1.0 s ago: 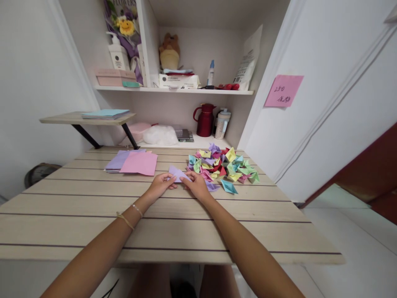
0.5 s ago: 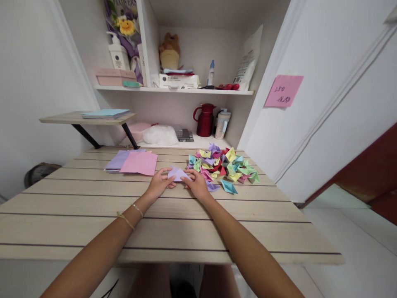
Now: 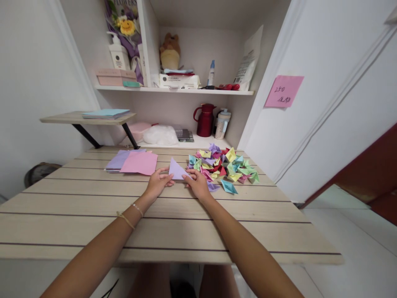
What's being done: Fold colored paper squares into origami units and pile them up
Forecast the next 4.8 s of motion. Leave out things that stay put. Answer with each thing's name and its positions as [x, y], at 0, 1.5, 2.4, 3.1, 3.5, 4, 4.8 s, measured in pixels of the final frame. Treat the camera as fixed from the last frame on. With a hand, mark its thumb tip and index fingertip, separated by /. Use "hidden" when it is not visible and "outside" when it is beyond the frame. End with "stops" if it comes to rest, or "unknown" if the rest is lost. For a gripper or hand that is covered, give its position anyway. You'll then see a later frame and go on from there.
lavender origami paper: [176, 171] [178, 177] [180, 178] [183, 179] [180, 185] [175, 183] [176, 181]
left hand: [174, 176]/[170, 170] [174, 174]/[174, 177] [175, 176]/[174, 177] [176, 177]/[177, 177] [175, 176]/[179, 177] [173, 177]/[173, 173] [174, 178]/[176, 171]
right hand: [184, 176]/[186, 173] [182, 179]/[182, 179] [185, 175]/[183, 177] [183, 182]/[179, 178] [188, 183]/[179, 175] [180, 191]/[176, 178] [179, 189]/[178, 176]

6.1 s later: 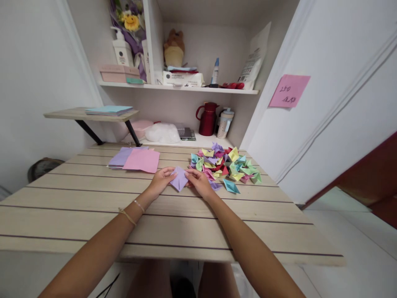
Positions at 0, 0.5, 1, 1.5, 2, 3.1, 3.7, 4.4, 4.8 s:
lavender origami paper: [179, 179] [180, 178] [181, 182] [184, 180] [182, 179] [184, 181] [183, 176] [181, 168] [183, 167]
right hand: [186, 175]/[183, 174] [185, 180]/[184, 173] [182, 182]/[182, 176] [186, 178]/[185, 176] [184, 183]/[183, 174] [185, 178]/[185, 175] [183, 181]/[186, 171] [183, 179]/[187, 178] [182, 179]/[185, 182]

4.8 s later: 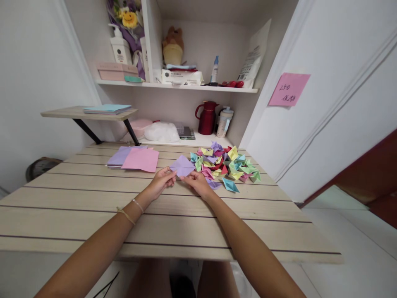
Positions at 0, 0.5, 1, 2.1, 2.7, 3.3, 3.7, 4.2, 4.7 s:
lavender origami paper: [182, 166] [179, 166] [177, 171] [181, 170] [183, 172] [179, 174] stops
right hand: [181, 178]/[184, 181] [186, 172]/[186, 177] [185, 178]/[181, 175] [186, 171]/[188, 174] [186, 173]/[186, 173] [185, 176]/[183, 169] stops

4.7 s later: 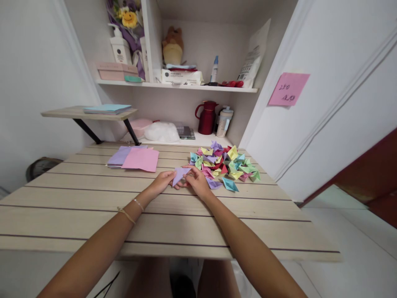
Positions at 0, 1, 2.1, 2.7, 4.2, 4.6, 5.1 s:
lavender origami paper: [180, 175] [179, 175] [180, 178] [174, 180] [181, 177] [178, 178] [177, 177]
left hand: [178, 174]/[182, 178] [178, 173]/[182, 178] [179, 175]/[181, 181] [178, 174]/[179, 181] [177, 175]/[175, 176] [177, 174]/[174, 176] [178, 174]/[176, 170]
right hand: [184, 177]/[183, 168] [184, 178]/[182, 169] [185, 178]/[183, 173] [181, 182]/[174, 176] [184, 180]/[182, 165] [182, 182]/[177, 176] [180, 182]/[179, 182]

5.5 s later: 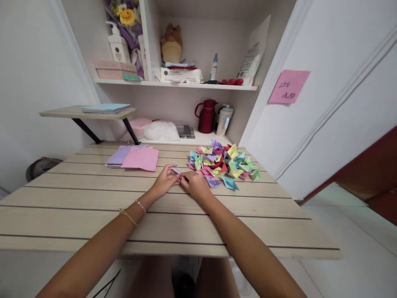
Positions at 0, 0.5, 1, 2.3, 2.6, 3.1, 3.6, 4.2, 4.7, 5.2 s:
right hand: [182, 179]/[179, 179] [182, 179]/[180, 179] [178, 182]/[175, 176] [183, 175]/[179, 168] [183, 175]/[180, 168] [184, 177]/[179, 166] [185, 172]/[185, 164] [184, 171]/[181, 172] [183, 173]/[182, 166] [179, 177]/[183, 167]

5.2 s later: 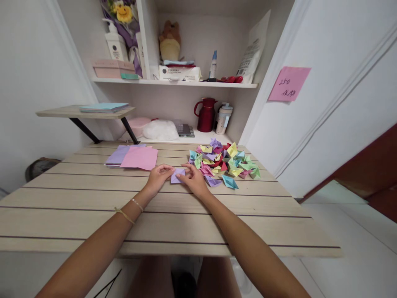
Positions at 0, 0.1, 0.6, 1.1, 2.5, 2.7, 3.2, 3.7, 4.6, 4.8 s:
lavender origami paper: [177, 175] [177, 173] [179, 170] [180, 168] [181, 169] [180, 171] [177, 174] stops
left hand: [175, 171]/[173, 170] [173, 169]/[171, 169] [174, 169]/[173, 166] [178, 174]/[177, 175] [179, 173]/[176, 174] [180, 175]/[177, 170] [177, 171]/[177, 171] [178, 172]/[180, 168] [180, 178]/[183, 174] [179, 178]/[183, 173]
right hand: [179, 176]/[182, 166] [178, 178]/[182, 168] [180, 175]/[181, 178] [182, 171]/[181, 170] [186, 168]/[185, 169] [185, 170]/[184, 169] [182, 175]/[180, 168] [185, 175]/[178, 170] stops

